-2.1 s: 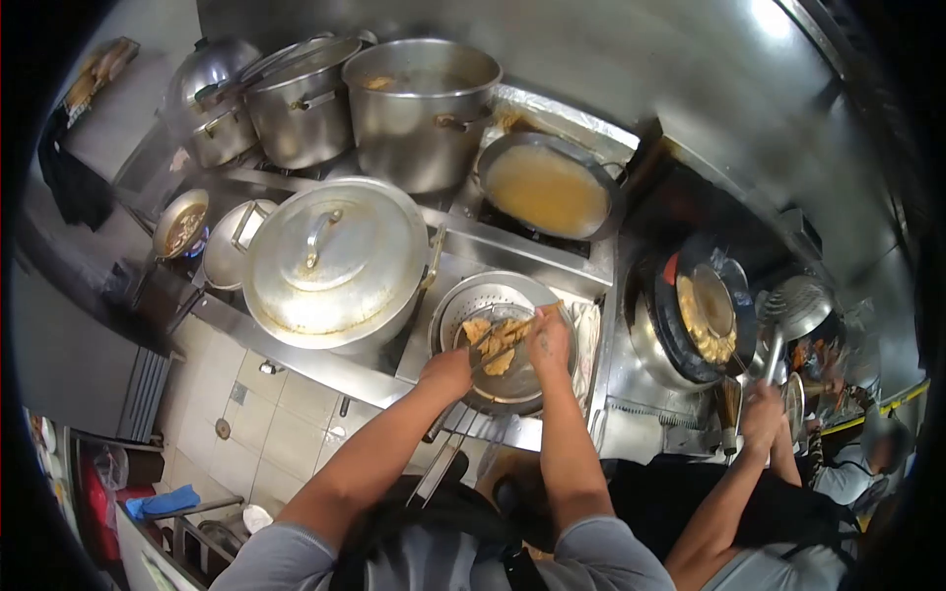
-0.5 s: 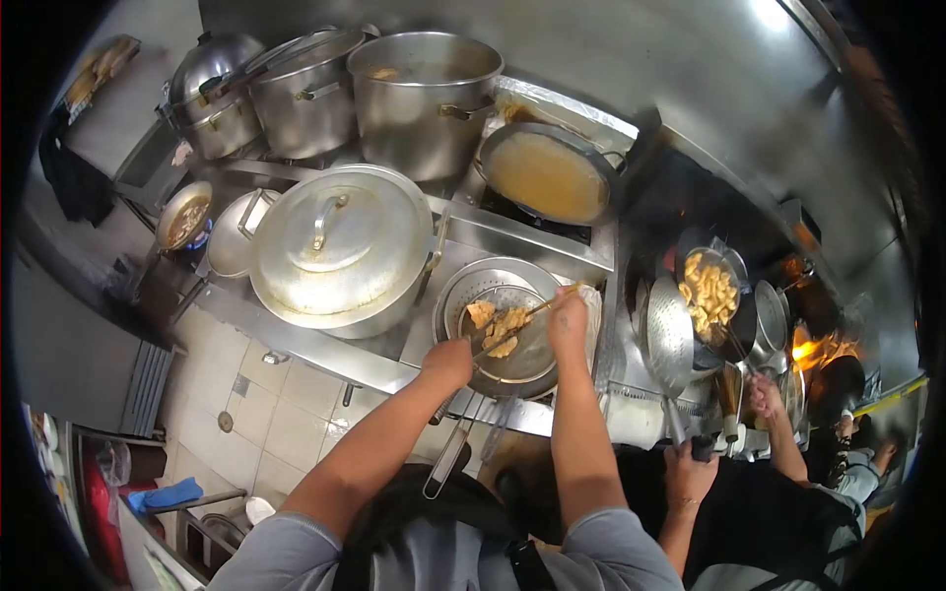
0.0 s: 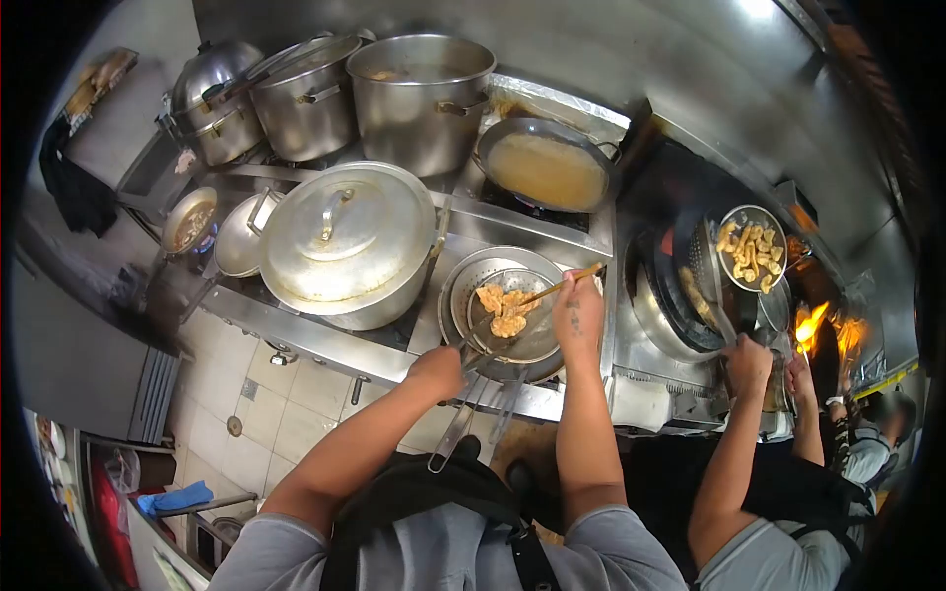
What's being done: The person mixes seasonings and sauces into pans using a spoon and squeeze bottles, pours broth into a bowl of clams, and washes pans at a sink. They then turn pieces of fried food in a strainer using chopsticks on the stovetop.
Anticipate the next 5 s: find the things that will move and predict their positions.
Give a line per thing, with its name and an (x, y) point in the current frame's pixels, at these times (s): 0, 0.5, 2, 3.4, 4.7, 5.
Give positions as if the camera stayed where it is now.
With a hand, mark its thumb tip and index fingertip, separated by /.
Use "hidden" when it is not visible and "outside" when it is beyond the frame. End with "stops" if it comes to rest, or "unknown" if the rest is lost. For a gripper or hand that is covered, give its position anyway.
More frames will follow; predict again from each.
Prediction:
metal tongs: (467, 356) (469, 347) (473, 319) (470, 333) (468, 335) (460, 334)
wooden chopsticks: (556, 288) (529, 300) (543, 260) (513, 278) (511, 282) (523, 275)
left hand: (463, 380)/(449, 361) (462, 367)/(454, 361) (472, 345)/(453, 327) (453, 347)/(450, 344) (457, 355)/(445, 343) (451, 350)/(444, 343)
right hand: (568, 272)/(567, 274) (537, 281)/(540, 285) (560, 248)/(558, 250) (525, 257)/(527, 261) (515, 262)/(520, 267) (525, 264)/(527, 268)

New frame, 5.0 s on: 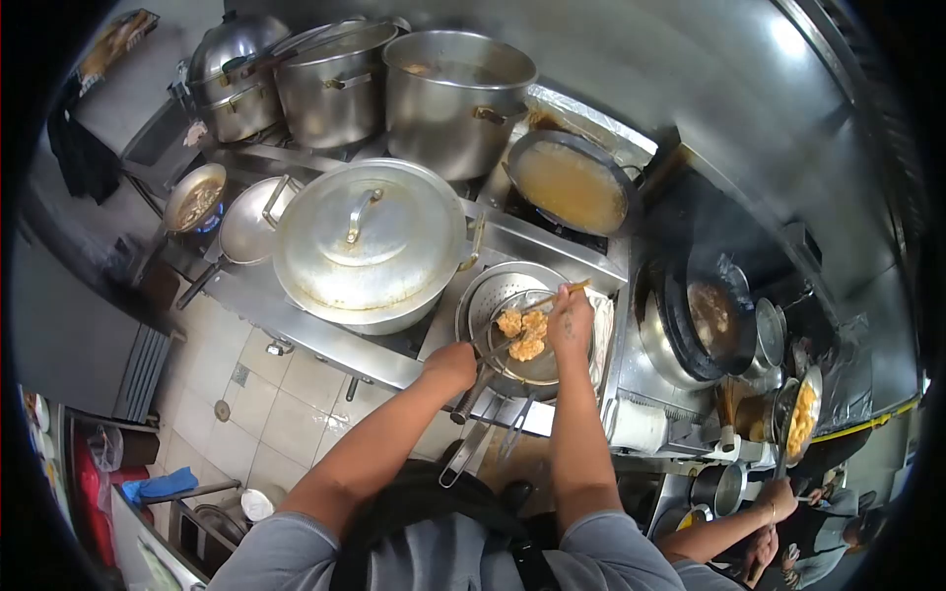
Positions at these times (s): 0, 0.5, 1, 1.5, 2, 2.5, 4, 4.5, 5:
metal tongs: (482, 352) (481, 354) (484, 354) (496, 357) (534, 340) (525, 329) (522, 342) stops
wooden chopsticks: (550, 298) (554, 312) (568, 310) (594, 307) (623, 315) (630, 325) (563, 313) (574, 314) (566, 290)
golden fried food piece: (534, 324) (538, 324) (541, 322) (563, 325) (569, 336) (565, 328) (553, 317) stops
left hand: (472, 367)/(464, 359) (464, 369)/(461, 362) (474, 372)/(462, 360) (486, 381)/(469, 358) (525, 363)/(518, 347) (517, 348)/(501, 347) (505, 354)/(502, 354) stops
right hand: (554, 288)/(554, 292) (573, 294)/(575, 297) (586, 292)/(587, 293) (605, 291)/(604, 296) (642, 297)/(639, 301) (648, 320)/(643, 321) (579, 292)/(578, 297) (593, 297)/(589, 301) (579, 274)/(578, 276)

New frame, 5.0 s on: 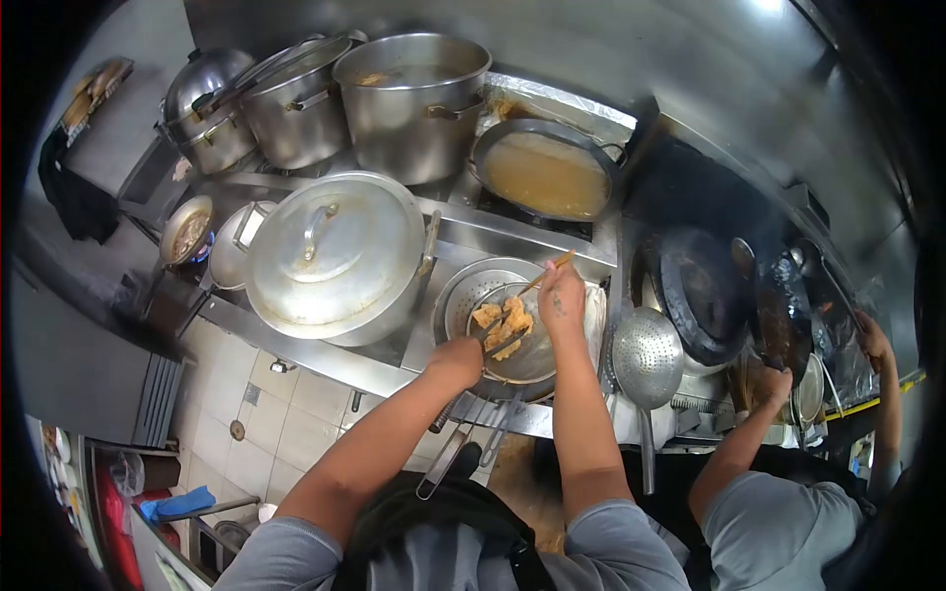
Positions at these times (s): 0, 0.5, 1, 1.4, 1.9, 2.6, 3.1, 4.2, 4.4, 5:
metal tongs: (488, 347) (487, 344) (454, 350) (464, 353) (428, 332) (172, 313) (139, 320) (256, 472) (271, 530) (260, 578)
wooden chopsticks: (534, 284) (523, 299) (536, 283) (554, 284) (426, 422) (189, 397) (165, 400) (239, 471) (294, 568) outside
wire mesh strainer with dark handle: (513, 332) (513, 332) (513, 332) (513, 332) (527, 334) (590, 259) (548, 165) hidden hidden hidden
small fried food piece: (486, 315) (486, 315) (486, 315) (486, 315) (487, 324) (530, 239) (507, 143) hidden hidden hidden
golden fried food piece: (516, 315) (515, 316) (520, 321) (520, 321) (484, 345) (493, 259) (486, 141) hidden hidden hidden
oval fried food piece: (504, 344) (504, 344) (504, 344) (504, 344) (500, 349) (557, 281) (537, 161) hidden hidden hidden
left hand: (471, 359)/(468, 356) (476, 367)/(465, 362) (454, 381)/(436, 363) (455, 386)/(437, 376) (429, 408)/(427, 377) (175, 393)/(178, 360) (155, 391)/(151, 362) (224, 479)/(235, 466) (235, 520)/(251, 515) (222, 553)/(235, 551)
right hand: (546, 264)/(547, 267) (541, 271)/(542, 274) (550, 266)/(549, 269) (560, 286)/(557, 283) (429, 448)/(431, 432) (523, 476)/(522, 461) (548, 223)/(542, 214) (212, 475)/(216, 465) (260, 541)/(261, 528) (252, 590)/(254, 582)

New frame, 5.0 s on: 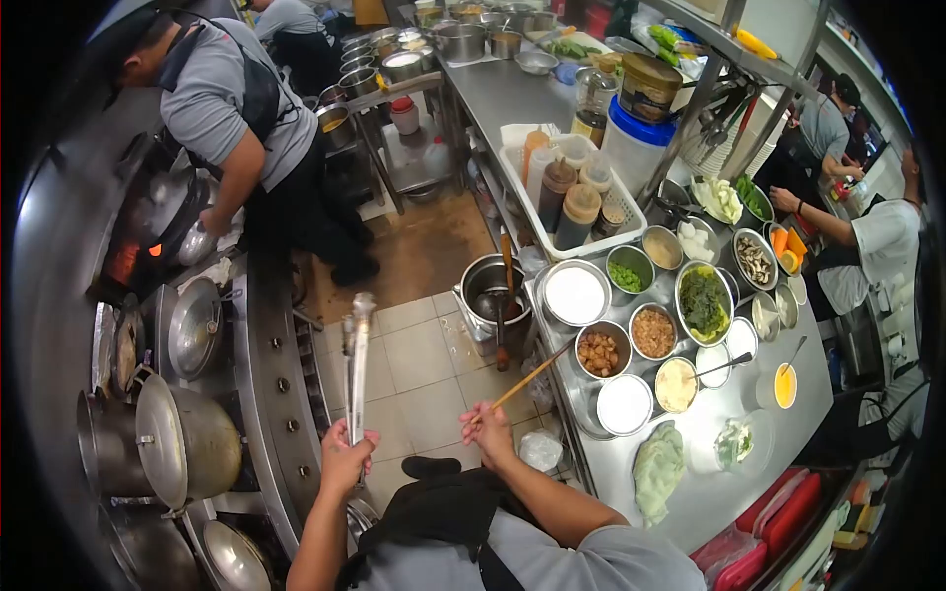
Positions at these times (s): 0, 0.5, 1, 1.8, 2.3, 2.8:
metal tongs: (356, 377) (411, 438) hidden hidden hidden hidden
wooden chopsticks: (520, 384) (541, 352) (541, 352) (541, 352) hidden hidden
left hand: (372, 435)/(359, 422) (419, 457)/(422, 459) (472, 436)/(458, 439) (391, 544)/(382, 545) outside outside
right hand: (484, 398)/(475, 403) (466, 434)/(475, 411) (492, 442)/(494, 446) (527, 335)/(532, 334) (427, 504)/(433, 504) outside

